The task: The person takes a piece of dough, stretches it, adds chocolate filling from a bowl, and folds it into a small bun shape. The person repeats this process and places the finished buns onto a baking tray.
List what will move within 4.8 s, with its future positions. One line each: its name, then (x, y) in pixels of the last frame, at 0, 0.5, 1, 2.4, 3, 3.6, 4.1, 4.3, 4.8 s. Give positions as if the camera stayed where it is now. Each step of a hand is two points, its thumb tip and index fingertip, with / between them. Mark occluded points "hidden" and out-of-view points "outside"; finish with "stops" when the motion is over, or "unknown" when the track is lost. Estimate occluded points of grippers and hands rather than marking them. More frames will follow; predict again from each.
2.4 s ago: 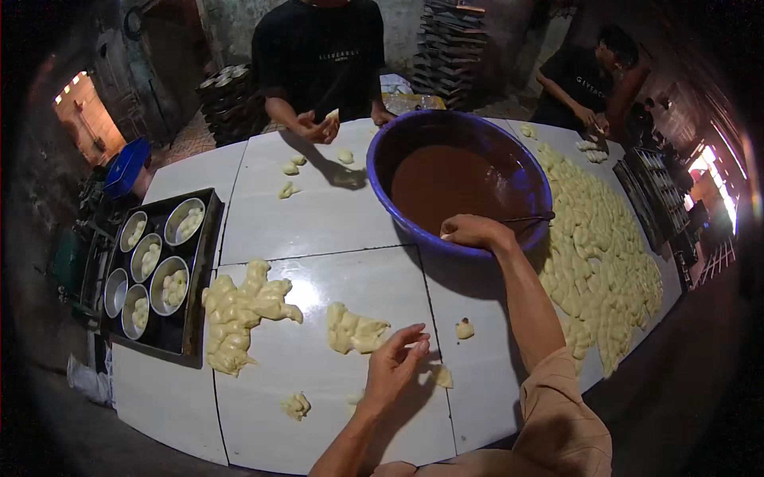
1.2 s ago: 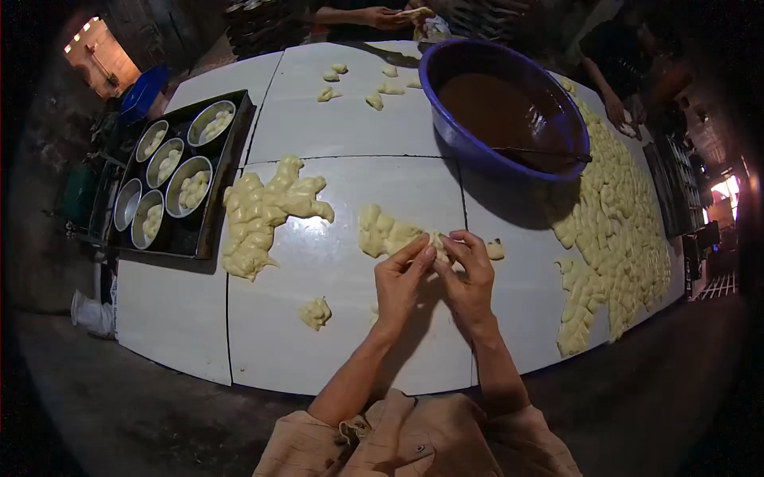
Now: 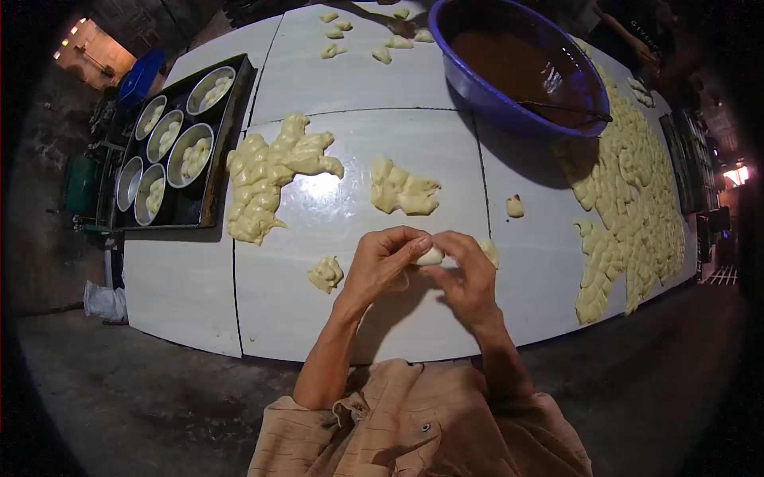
small filled dough bun: (430, 255) (399, 262) hidden hidden hidden hidden hidden hidden (399, 262)
dough piece for a chocolate bun: (489, 252) (489, 252) (480, 253) (520, 107) (493, 96) (454, 195) (423, 221) (410, 214) (413, 207)
left hand: (424, 240)/(427, 238) (398, 272)/(390, 248) (472, 255)/(465, 244) (468, 190)/(464, 181) (465, 176)/(463, 166) (433, 196)/(443, 188) (393, 220)/(399, 220) (388, 217)/(392, 211) (405, 208)/(400, 195)
right hand: (430, 255)/(441, 243) (444, 264)/(451, 260) (483, 249)/(482, 232) (510, 95)/(511, 103) (489, 65)/(480, 71) (477, 162)/(462, 162) (449, 207)/(437, 191) (412, 237)/(417, 192) (412, 221)/(416, 198)

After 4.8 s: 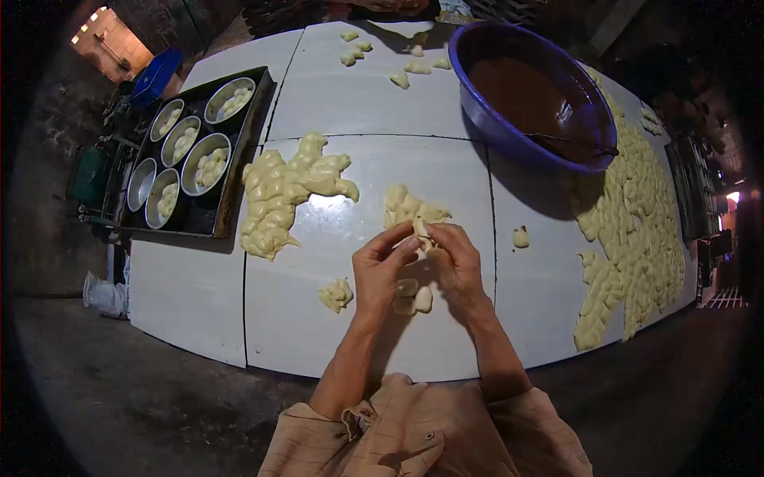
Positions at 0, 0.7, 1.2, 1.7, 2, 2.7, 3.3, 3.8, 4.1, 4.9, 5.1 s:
dough piece for a chocolate bun: (421, 235) (420, 257) (411, 258) (419, 272) (411, 274) (388, 293) hidden hidden hidden hidden hidden
left hand: (414, 237)/(409, 223) (411, 244)/(414, 239) (400, 245)/(408, 240) (414, 264)/(420, 256) (406, 257)/(410, 253) (362, 290)/(359, 279) (374, 309)/(366, 297) (337, 304)/(326, 287) (335, 303)/(325, 289) (328, 284)/(335, 283) (339, 287)/(337, 282)
right hand: (420, 249)/(425, 227) (428, 254)/(420, 248) (415, 274)/(411, 256) (415, 260)/(425, 251) (418, 252)/(417, 251) (392, 287)/(387, 279) (392, 279)/(388, 265) (343, 295)/(339, 281) (338, 279)/(330, 276) (337, 293)/(339, 284) (340, 294)/(346, 287)

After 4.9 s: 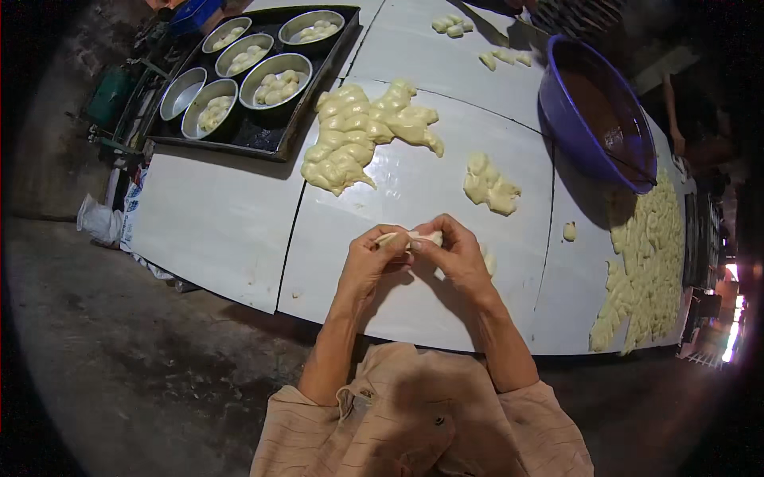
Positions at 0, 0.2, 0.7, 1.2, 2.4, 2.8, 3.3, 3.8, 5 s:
lumpy dough piece: (409, 238) (412, 241) (491, 239) (499, 236) (583, 150) (602, 150) (531, 198) (506, 212) (470, 235)
left hand: (405, 232)/(406, 233) (417, 237)/(410, 232) (410, 259)/(397, 221) (495, 247)/(483, 228) (539, 211)/(535, 197) (559, 194)/(552, 188) (516, 188)/(513, 188) (519, 184)/(511, 185) (400, 263)/(391, 238)
right hand: (418, 242)/(416, 234) (419, 244)/(421, 239) (499, 236)/(485, 227) (507, 233)/(499, 218) (585, 148)/(583, 150) (605, 127)/(601, 131) (537, 208)/(547, 184) (516, 221)/(513, 205) (488, 230)/(486, 217)

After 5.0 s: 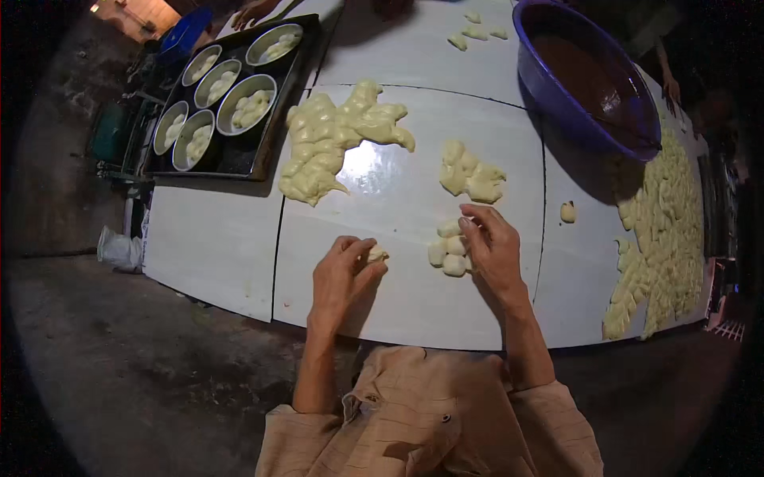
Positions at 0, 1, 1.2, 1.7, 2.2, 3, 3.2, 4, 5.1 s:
pale dough piece: hidden (489, 182) (482, 178) (485, 180) (508, 199) (533, 188) (528, 194) (571, 179) (560, 150)
left hand: (380, 264)/(370, 241) (396, 237)/(372, 188) (435, 196)/(440, 146) (461, 177)/(468, 168) (494, 208)/(501, 182) (527, 209)/(519, 158) (523, 199)/(518, 189) (578, 214)/(533, 141) (545, 152)/(552, 152)
right hand: (466, 223)/(463, 209) (492, 182)/(501, 170) (478, 179)/(486, 170) (490, 181)/(488, 173) (505, 199)/(502, 191) (544, 191)/(540, 171) (531, 192)/(532, 186) (597, 170)/(590, 157) (575, 123)/(569, 124)

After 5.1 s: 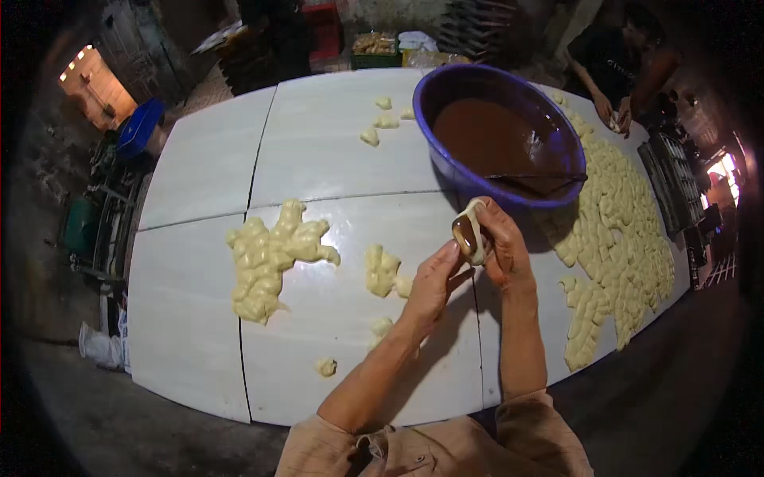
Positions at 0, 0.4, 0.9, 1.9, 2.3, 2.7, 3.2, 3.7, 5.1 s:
small filled dough bun: (377, 350) (377, 350) (377, 350) (377, 350) (377, 350) (375, 350) (372, 350) (358, 367) (360, 366)
pale dough piece: (470, 234) (416, 271) (412, 302) (433, 335) hidden hidden hidden hidden hidden
small filled dough bun: (411, 349) (411, 349) (411, 349) (411, 349) (411, 349) (411, 349) (410, 345) (423, 337) (353, 346)
left hand: (453, 243)/(466, 234) (415, 276)/(412, 265) (414, 278)/(415, 272) (356, 330)/(352, 318) (341, 371)/(322, 352) (383, 347)/(370, 330) (374, 352)/(369, 346) (366, 368)/(348, 355) (331, 372)/(323, 360)
right hand: (481, 203)/(476, 204) (425, 285)/(422, 269) (418, 309)/(414, 287) (439, 335)/(443, 325) (389, 327)/(385, 312) (396, 322)/(395, 315) (409, 353)/(417, 337) (426, 344)/(425, 328) (358, 345)/(353, 332)

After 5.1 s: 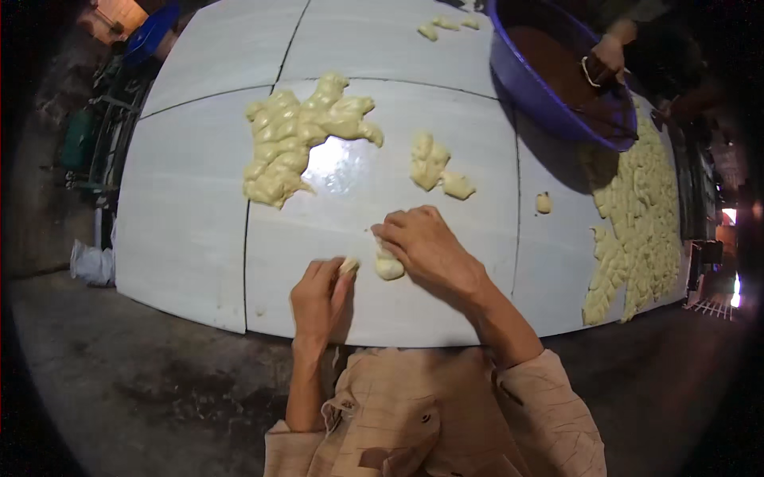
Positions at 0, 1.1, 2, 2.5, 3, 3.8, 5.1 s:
small dough scrap: (349, 266) (325, 289) (325, 289) (325, 289) (325, 289) (325, 289) hidden
soft yellow dough piece: (457, 186) (500, 233) (564, 99) (572, 108) (516, 184) (508, 203) (468, 270)
left hand: (349, 273)/(341, 258) (498, 233)/(490, 219) (524, 209)/(509, 173) (538, 185)/(526, 171) (504, 176)/(498, 172) (516, 204)/(510, 193) (424, 154)/(429, 130)
right hand: (390, 242)/(384, 227) (511, 226)/(504, 216) (570, 93)/(565, 95) (577, 86)/(570, 91) (524, 196)/(538, 165) (516, 217)/(523, 203) (430, 158)/(438, 145)

